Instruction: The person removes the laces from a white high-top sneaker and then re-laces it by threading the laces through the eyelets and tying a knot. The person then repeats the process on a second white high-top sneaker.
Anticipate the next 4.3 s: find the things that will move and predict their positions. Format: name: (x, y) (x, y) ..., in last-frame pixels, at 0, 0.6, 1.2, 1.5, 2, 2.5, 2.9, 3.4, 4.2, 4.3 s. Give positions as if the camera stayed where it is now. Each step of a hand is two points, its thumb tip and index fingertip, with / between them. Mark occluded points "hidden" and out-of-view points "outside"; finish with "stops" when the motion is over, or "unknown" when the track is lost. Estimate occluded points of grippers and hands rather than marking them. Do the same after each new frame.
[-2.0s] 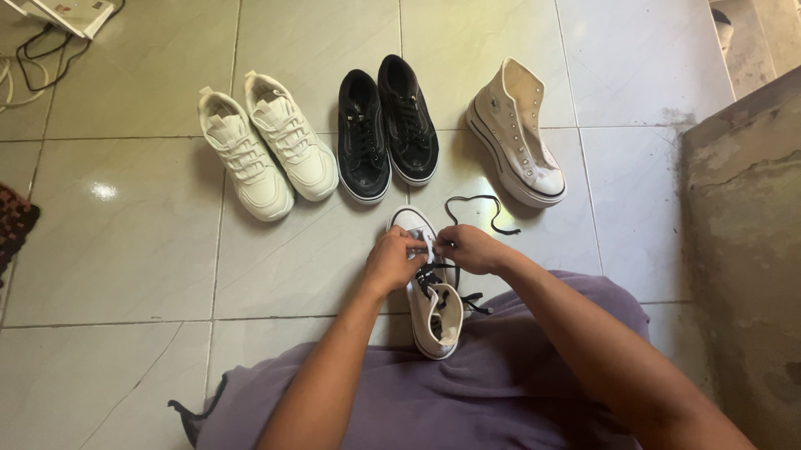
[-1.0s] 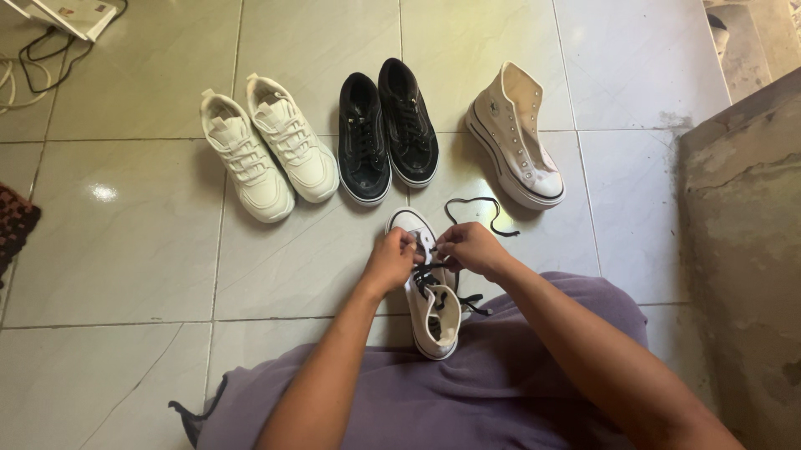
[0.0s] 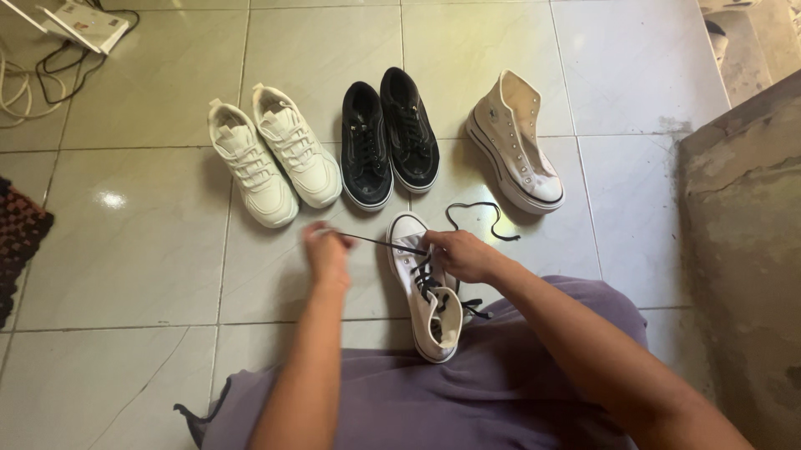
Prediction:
left hand: (338, 232)/(326, 219) (383, 219)/(378, 212) (406, 256)/(394, 250) (395, 264)/(395, 255) (395, 265)/(396, 257) (396, 267)/(396, 257) (395, 260)/(399, 254) (399, 262)/(392, 239) (384, 259)/(381, 248) (376, 252)/(374, 245)
right hand: (436, 259)/(423, 248) (404, 232)/(403, 229) (414, 247)/(411, 241) (407, 257)/(402, 249) (408, 260)/(405, 256) (407, 259)/(406, 248) (406, 261)/(408, 252) (408, 257)/(410, 252) (407, 255)/(403, 246) (407, 246)/(404, 237)

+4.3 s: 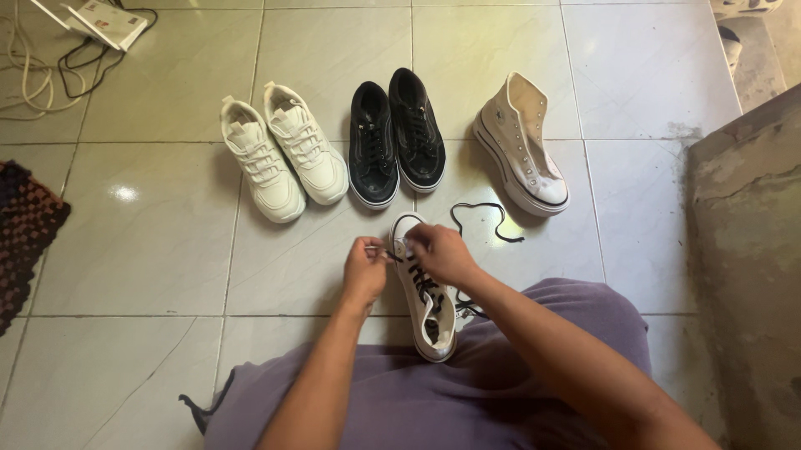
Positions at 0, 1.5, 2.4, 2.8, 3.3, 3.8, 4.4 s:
black shoelace: (419, 275) (417, 270) (414, 274) (415, 276) (415, 281) (408, 281) (404, 290)
left hand: (383, 251)/(381, 243) (411, 225)/(401, 216) (393, 296)/(391, 277) (410, 312)/(407, 306) (407, 313)/(409, 302) (367, 297)/(389, 293) (373, 309)/(394, 308)
right hand: (414, 245)/(411, 237) (416, 238)/(412, 237) (436, 305)/(431, 294) (429, 304)/(433, 293) (429, 303)/(428, 293) (428, 297)/(424, 296) (400, 279)/(402, 285)

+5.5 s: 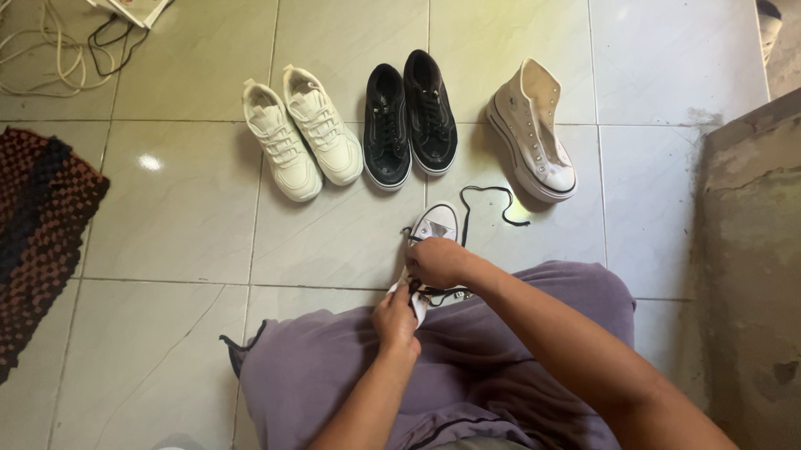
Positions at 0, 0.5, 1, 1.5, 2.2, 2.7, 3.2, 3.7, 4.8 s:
right hand: (414, 271)/(418, 269) (413, 274)/(420, 274) (411, 262)/(414, 269) (419, 257)/(422, 264) (422, 263)/(429, 269) (423, 245)/(421, 250) (427, 262)/(431, 258) (431, 252)/(435, 260) (434, 262)/(438, 258)

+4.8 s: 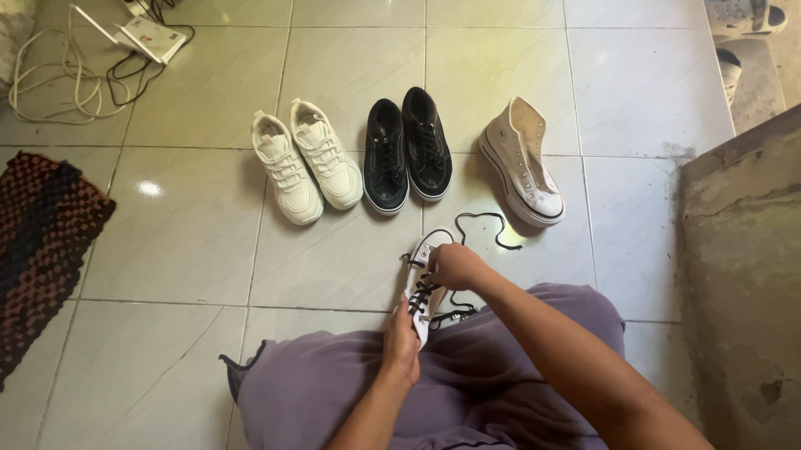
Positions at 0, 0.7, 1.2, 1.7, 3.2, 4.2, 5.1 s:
left hand: (401, 299)/(421, 297) (395, 299)/(422, 302) (397, 302)/(422, 303) (395, 299)/(421, 300) (400, 304)/(426, 305) (414, 265)/(412, 260) (444, 251)/(442, 256)
right hand: (433, 280)/(437, 276) (432, 271)/(434, 275) (440, 236)/(434, 240) (431, 250)/(436, 268) (411, 159)/(412, 170) (435, 200)/(432, 201) (447, 257)/(450, 259)

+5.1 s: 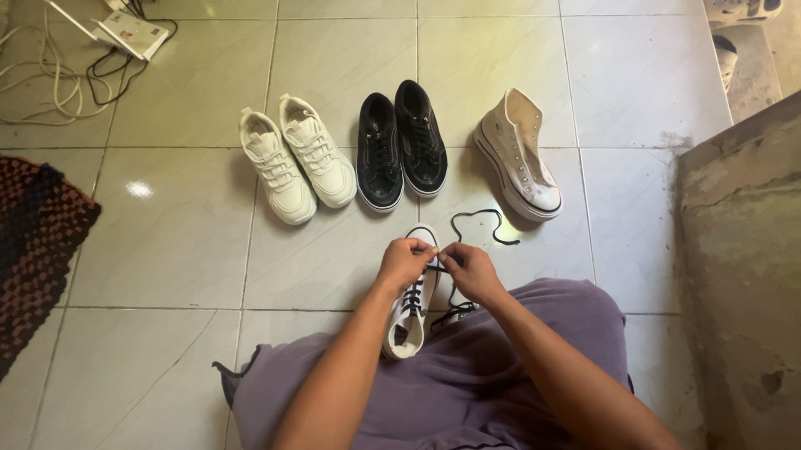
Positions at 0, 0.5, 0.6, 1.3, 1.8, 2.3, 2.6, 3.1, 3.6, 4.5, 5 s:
left hand: (436, 249)/(435, 255) (426, 246)/(424, 248) (417, 248)/(418, 243) (419, 261)/(431, 256) (426, 264)/(429, 263) (420, 261)/(422, 262) (389, 244)/(388, 240) (370, 228)/(377, 224) (422, 220)/(419, 218) (403, 249)/(405, 244) (401, 252)/(404, 248)
right hand: (440, 256)/(443, 258) (440, 255)/(442, 254) (441, 257)/(442, 257) (439, 265)/(440, 263) (439, 269)/(437, 269) (440, 260)/(434, 246) (433, 260)/(424, 249) (431, 251)/(421, 237) (425, 228)/(426, 220) (419, 253)/(416, 250) (414, 255)/(412, 253)

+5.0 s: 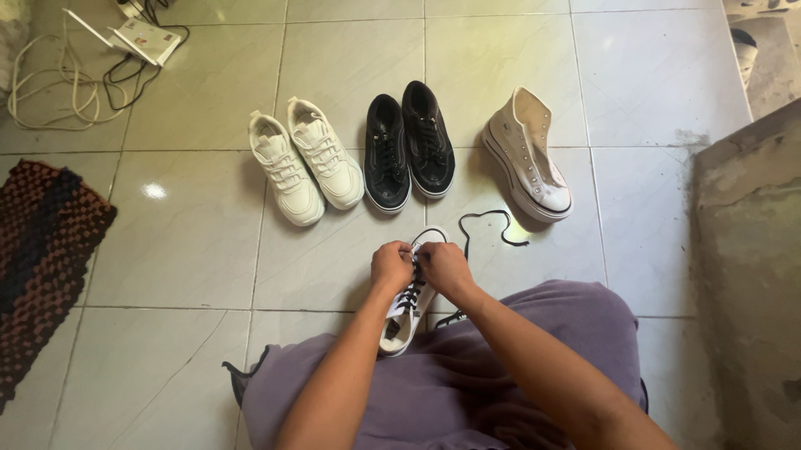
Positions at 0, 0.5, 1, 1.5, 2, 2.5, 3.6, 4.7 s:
left hand: (408, 253)/(411, 249) (410, 253)/(407, 245) (412, 254)/(410, 250) (409, 254)/(409, 253) (379, 245)/(382, 245) (371, 230)/(372, 223) (407, 265)/(403, 244) (410, 258)/(410, 250)
right hand: (421, 256)/(419, 254) (421, 248)/(419, 254) (419, 250)/(415, 255) (417, 251)/(413, 256) (423, 251)/(421, 249) (422, 243)/(416, 244) (444, 263)/(444, 258) (420, 242)/(419, 237)

